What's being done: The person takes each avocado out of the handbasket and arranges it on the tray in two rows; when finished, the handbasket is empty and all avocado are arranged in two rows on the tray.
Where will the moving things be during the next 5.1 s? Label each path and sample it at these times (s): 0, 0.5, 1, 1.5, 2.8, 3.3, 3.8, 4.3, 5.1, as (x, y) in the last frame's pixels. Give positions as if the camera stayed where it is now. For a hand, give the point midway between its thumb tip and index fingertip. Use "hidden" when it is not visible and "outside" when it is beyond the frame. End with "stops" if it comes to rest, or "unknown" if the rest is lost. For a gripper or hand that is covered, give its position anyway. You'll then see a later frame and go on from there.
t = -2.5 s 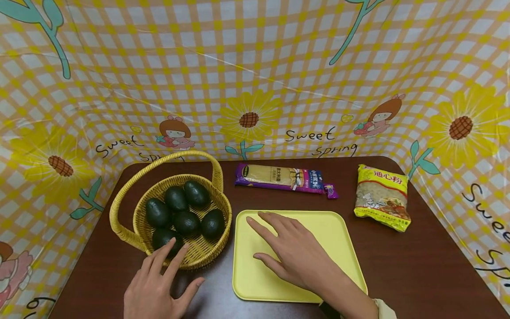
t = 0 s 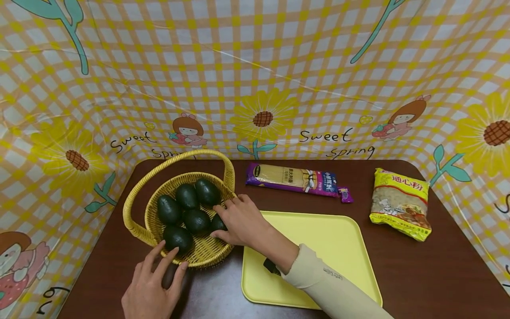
dark green avocado: (218, 224) (219, 224) (219, 224) (218, 225) (218, 221) (223, 220) (231, 220) (246, 223) (257, 227)
right hand: (227, 219) (230, 221) (231, 225) (231, 226) (229, 219) (231, 218) (239, 218) (254, 221) (264, 225)

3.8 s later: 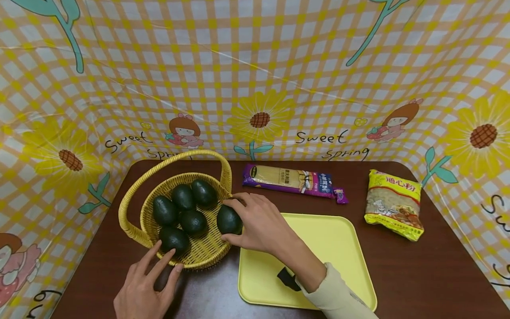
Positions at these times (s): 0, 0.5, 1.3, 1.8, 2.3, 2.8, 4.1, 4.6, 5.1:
dark green avocado: (229, 221) (244, 223) (255, 228) (256, 230) (255, 231) (255, 233) (250, 234) stops
right hand: (236, 219) (251, 222) (261, 226) (262, 229) (263, 230) (262, 232) (258, 228) (251, 224) (240, 222)

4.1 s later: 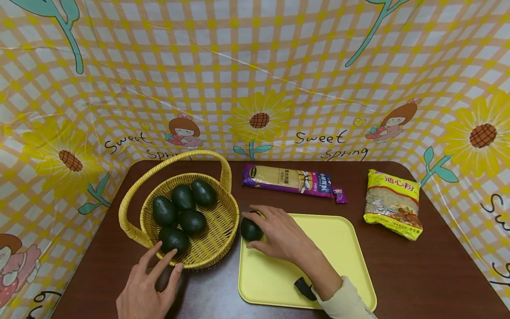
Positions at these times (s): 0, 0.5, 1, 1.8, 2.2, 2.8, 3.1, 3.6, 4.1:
right hand: (258, 228) (250, 224) (240, 222) (225, 224) (220, 224) (211, 225) (207, 223) (204, 225) (201, 226)

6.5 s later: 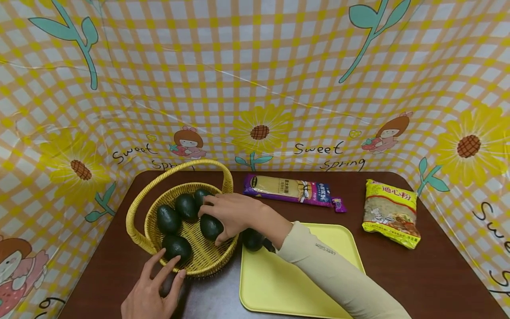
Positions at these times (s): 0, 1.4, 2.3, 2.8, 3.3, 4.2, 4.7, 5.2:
dark green avocado: (211, 226) (241, 223) (263, 227) (274, 230) (278, 232) (286, 235) stops
right hand: (222, 228) (248, 225) (270, 228) (280, 232) (285, 234) (291, 236) stops

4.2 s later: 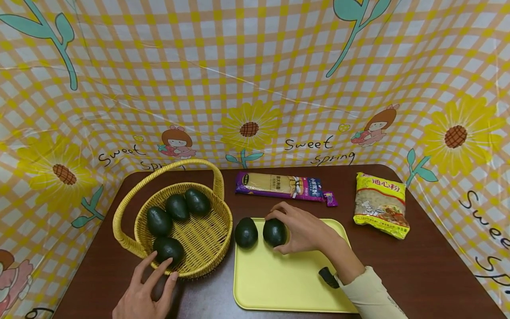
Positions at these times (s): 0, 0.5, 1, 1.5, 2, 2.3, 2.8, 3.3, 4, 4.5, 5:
right hand: (283, 233) (285, 234) (285, 233) (284, 232) (281, 228) (276, 225) (262, 224) (250, 222) (238, 221) (227, 215) (216, 211)

